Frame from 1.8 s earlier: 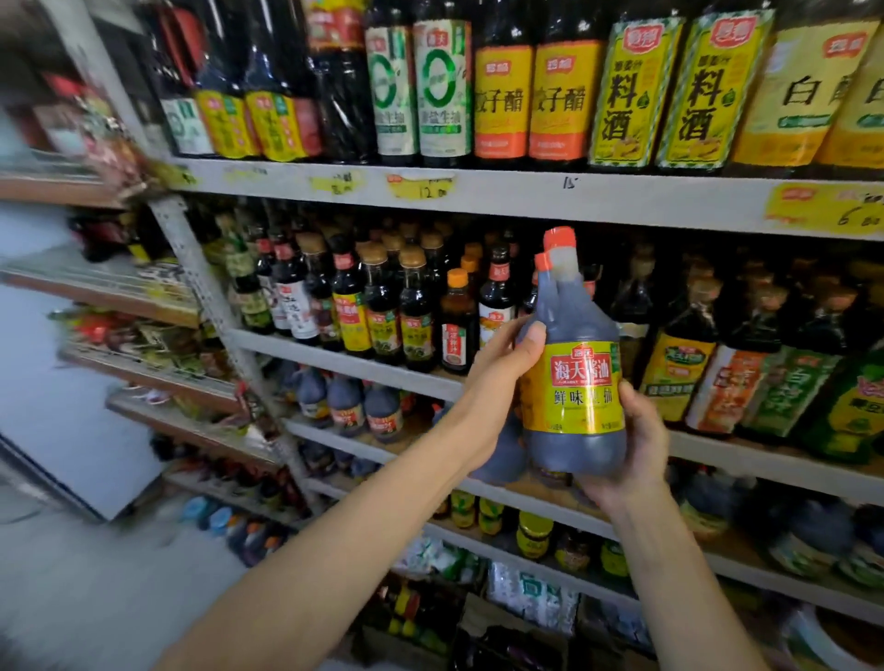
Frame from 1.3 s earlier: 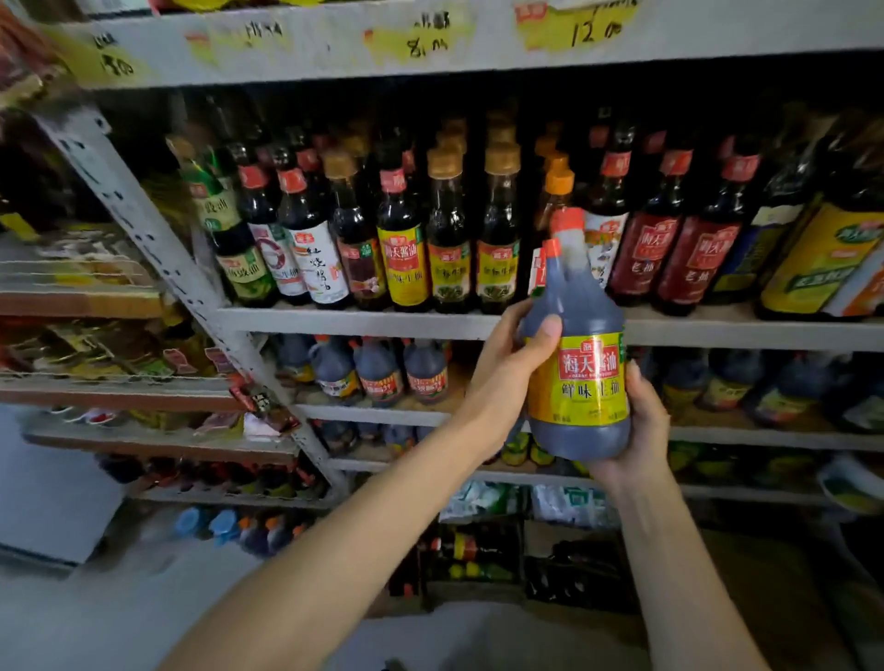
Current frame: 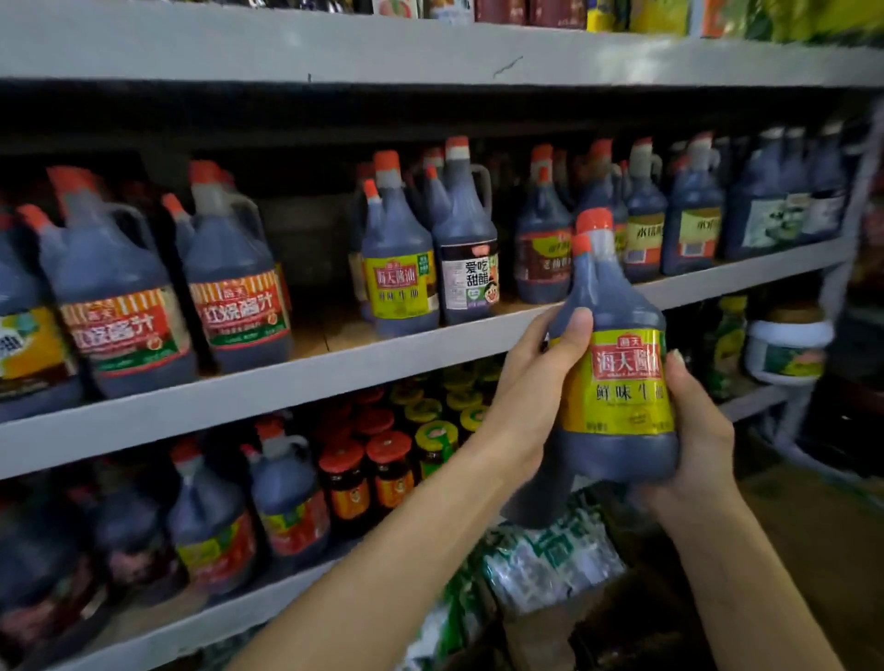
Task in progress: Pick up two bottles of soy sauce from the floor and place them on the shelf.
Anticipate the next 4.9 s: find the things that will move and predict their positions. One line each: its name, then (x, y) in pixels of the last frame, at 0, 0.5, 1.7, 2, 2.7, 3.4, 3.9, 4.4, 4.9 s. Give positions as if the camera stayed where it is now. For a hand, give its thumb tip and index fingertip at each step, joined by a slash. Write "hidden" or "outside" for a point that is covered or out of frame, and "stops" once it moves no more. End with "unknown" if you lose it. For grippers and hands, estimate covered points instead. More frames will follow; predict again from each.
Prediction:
soy sauce jug with red cap and yellow label: (612, 367) (536, 352) (498, 304) (420, 319) (334, 258) (312, 274) stops
vinegar jug with green cap and green label: (541, 484) (463, 448) (453, 430) (381, 448) (300, 496) (275, 498) (304, 499) (347, 471) (479, 442)
left hand: (591, 319)/(593, 320) (494, 305)/(519, 306) (486, 348)/(485, 317) (417, 363)/(418, 338) (294, 403)/(316, 396) (265, 409)/(283, 417) (304, 406)/(318, 415) (343, 384)/(349, 389) (454, 352)/(463, 342)
right hand: (667, 356)/(609, 344) (589, 345)/(532, 338) (532, 297)/(516, 297) (440, 295)/(439, 284) (323, 268)/(349, 205) (300, 273)/(335, 240) (347, 262)/(365, 223) (398, 289)/(405, 294) (463, 382)/(464, 371)

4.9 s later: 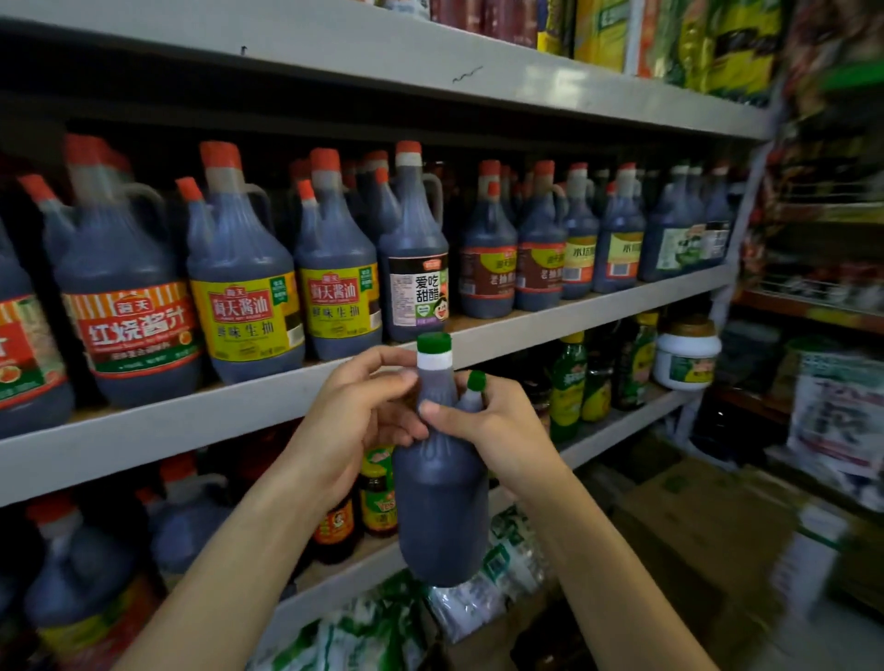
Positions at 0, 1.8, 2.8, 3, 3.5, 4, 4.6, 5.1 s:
vinegar jug with green cap and green label: (441, 477) (475, 418) (755, 277) (736, 265) (676, 221) (664, 220) (652, 225) (646, 227)
left hand: (411, 378)/(423, 367) (443, 426)/(504, 398) (748, 276)/(746, 271) (733, 275)/(722, 262) (673, 262)/(661, 256) (667, 263)/(664, 256) (632, 226)/(628, 196) (657, 183)/(645, 175)
right hand: (421, 410)/(422, 398) (521, 340)/(497, 330) (746, 273)/(756, 249) (726, 263)/(731, 240) (661, 225)/(684, 198) (649, 226)/(671, 200) (646, 224)/(662, 196) (645, 239)/(659, 204)

